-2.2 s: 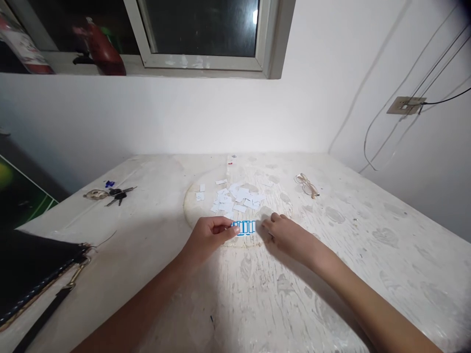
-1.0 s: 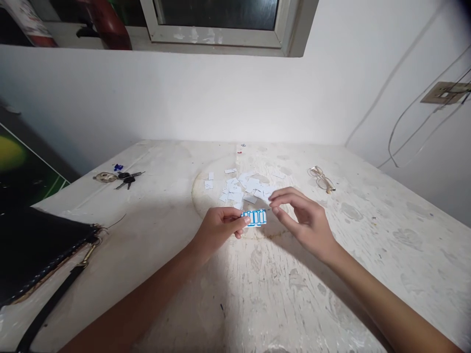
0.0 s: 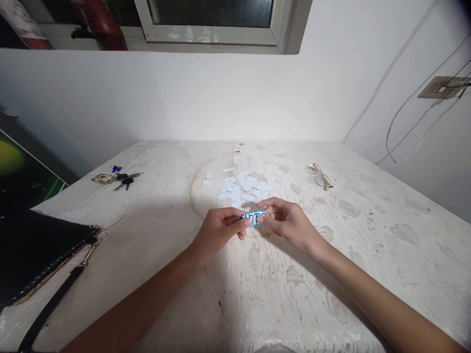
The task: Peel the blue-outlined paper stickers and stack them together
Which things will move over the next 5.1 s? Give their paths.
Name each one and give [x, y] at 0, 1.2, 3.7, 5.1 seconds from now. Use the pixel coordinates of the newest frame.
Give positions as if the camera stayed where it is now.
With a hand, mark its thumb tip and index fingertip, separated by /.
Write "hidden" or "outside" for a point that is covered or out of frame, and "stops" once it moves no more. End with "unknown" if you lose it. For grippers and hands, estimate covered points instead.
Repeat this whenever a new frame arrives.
stack of blue-outlined stickers: [253, 219] [255, 222] [197, 168] [220, 184]
left hand: [255, 222]/[253, 225] [257, 228]/[254, 221] [194, 168]/[191, 166] [219, 188]/[216, 186]

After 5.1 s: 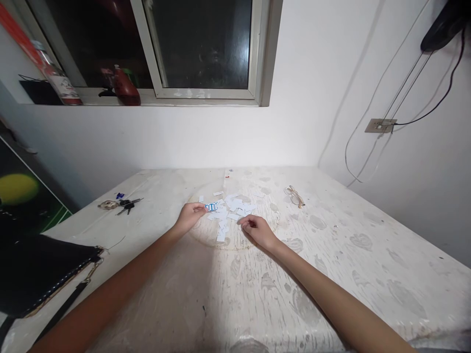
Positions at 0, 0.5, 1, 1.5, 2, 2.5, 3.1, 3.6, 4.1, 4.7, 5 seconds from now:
stack of blue-outlined stickers: [211, 207] [233, 223] [236, 228] [234, 230] [233, 229] [230, 225] [228, 224] [221, 216] [196, 201] [198, 201] [205, 207]
pile of white sticker pieces: [232, 210] [232, 210] [232, 210] [232, 210] [232, 210] [232, 210] [226, 211] [222, 234] [228, 229] [241, 235] [239, 237]
left hand: [210, 210]/[208, 208] [230, 225]/[230, 225] [232, 230]/[231, 235] [231, 231]/[231, 238] [229, 229]/[229, 238] [226, 227]/[227, 234] [224, 225]/[225, 231] [217, 217]/[217, 223] [193, 204]/[195, 208] [196, 203]/[196, 207] [203, 209]/[203, 216]
right hand: [244, 227]/[239, 225] [246, 223]/[242, 221] [247, 218]/[241, 217] [238, 229]/[235, 222] [249, 220]/[244, 212] [249, 220]/[244, 214] [228, 197]/[228, 193] [233, 227]/[223, 224] [204, 198]/[205, 192] [223, 242]/[208, 239] [248, 190]/[244, 187]

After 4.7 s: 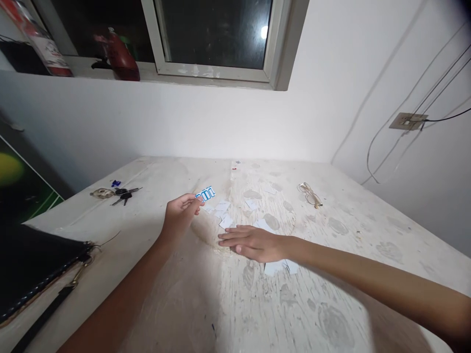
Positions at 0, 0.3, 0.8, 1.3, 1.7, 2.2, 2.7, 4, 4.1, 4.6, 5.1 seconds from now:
stack of blue-outlined stickers: [206, 195] [215, 203] [232, 219] [222, 210] [208, 204] [180, 197] [164, 181] hidden hidden [167, 185] [189, 186]
left hand: [204, 198]/[203, 202] [213, 205]/[213, 213] [227, 220]/[227, 230] [218, 212]/[218, 219] [205, 205]/[205, 209] [177, 200]/[178, 201] [160, 179]/[157, 178] unknown
right hand: [236, 246]/[217, 241] [261, 185]/[255, 181] [249, 218]/[244, 207] [250, 233]/[237, 223] stops

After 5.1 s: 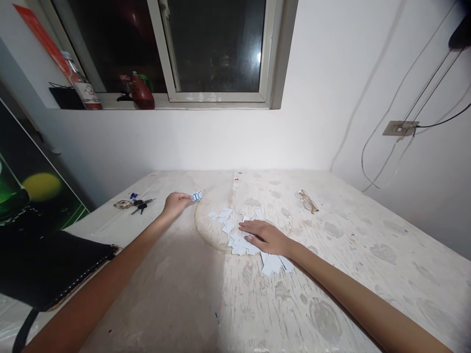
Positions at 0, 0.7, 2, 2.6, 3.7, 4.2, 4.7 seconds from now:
stack of blue-outlined stickers: [197, 196] [229, 228] [238, 250] [243, 251] [249, 255] [248, 251] [248, 250]
blue-outlined sticker piece: hidden hidden [226, 210] [251, 247] [248, 237] hidden hidden
blue-outlined sticker piece: hidden hidden hidden hidden [256, 212] [260, 212] [270, 208]
left hand: [195, 197]/[192, 201] [226, 228]/[225, 236] [234, 250]/[228, 260] [241, 252]/[241, 263] [247, 255]/[248, 264] [246, 251]/[246, 261] [245, 250]/[246, 260]
right hand: [249, 238]/[239, 229] [251, 231]/[242, 222] [233, 211]/[229, 214] [255, 242]/[244, 243] [257, 237]/[252, 241] [267, 223]/[260, 218] [272, 217]/[269, 218]

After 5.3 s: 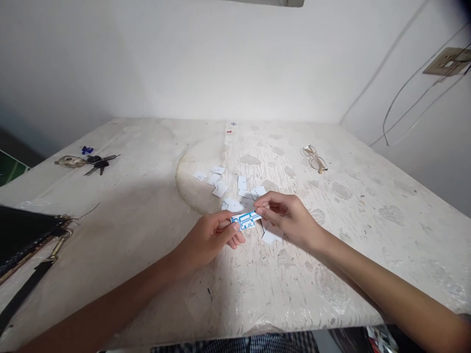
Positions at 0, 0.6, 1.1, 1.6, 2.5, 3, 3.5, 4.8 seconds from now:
stack of blue-outlined stickers: [244, 224] [247, 226] [246, 227] [247, 228] [243, 229] [239, 230] [238, 231] [236, 232]
pile of white sticker pieces: [241, 196] [241, 196] [241, 196] [241, 196] [241, 196] [241, 196] [241, 196] [240, 209]
left hand: [242, 224]/[247, 226] [246, 229]/[252, 231] [249, 237]/[247, 219] [248, 238]/[249, 223] [239, 226]/[238, 226] [233, 227]/[230, 233] [234, 229]/[224, 231] [238, 226]/[242, 202]
right hand: [257, 210]/[255, 212] [256, 219]/[253, 217] [252, 227]/[247, 221] [251, 229]/[250, 225] [271, 197]/[258, 187] [266, 199]/[256, 188] [265, 202]/[256, 186] [254, 218]/[241, 203]

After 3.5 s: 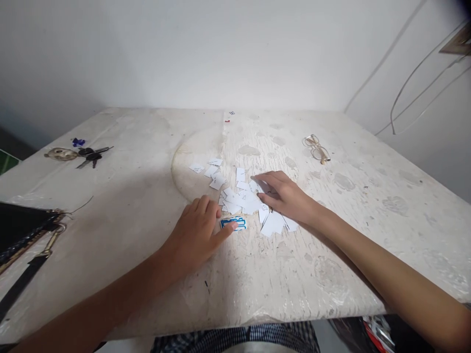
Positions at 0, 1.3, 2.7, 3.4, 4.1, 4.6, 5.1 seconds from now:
pile of white sticker pieces: [246, 200] [237, 202] [230, 186] stops
bunch of blue-outlined stickers: hidden hidden [224, 183] [234, 196] [245, 212] stops
cluster of blue-outlined stickers: hidden hidden [255, 179] [262, 183] stops
left hand: [231, 222]/[220, 224] [235, 219]/[239, 195] [219, 185]/[222, 185] [234, 196]/[231, 190] [244, 206]/[246, 215] [240, 206]/[242, 214] [240, 206]/[248, 207]
right hand: [263, 194]/[254, 178] [251, 211]/[238, 195] [261, 179]/[259, 167] [266, 183]/[261, 167] [250, 216]/[234, 205] [252, 215]/[245, 211] [254, 212]/[239, 206]

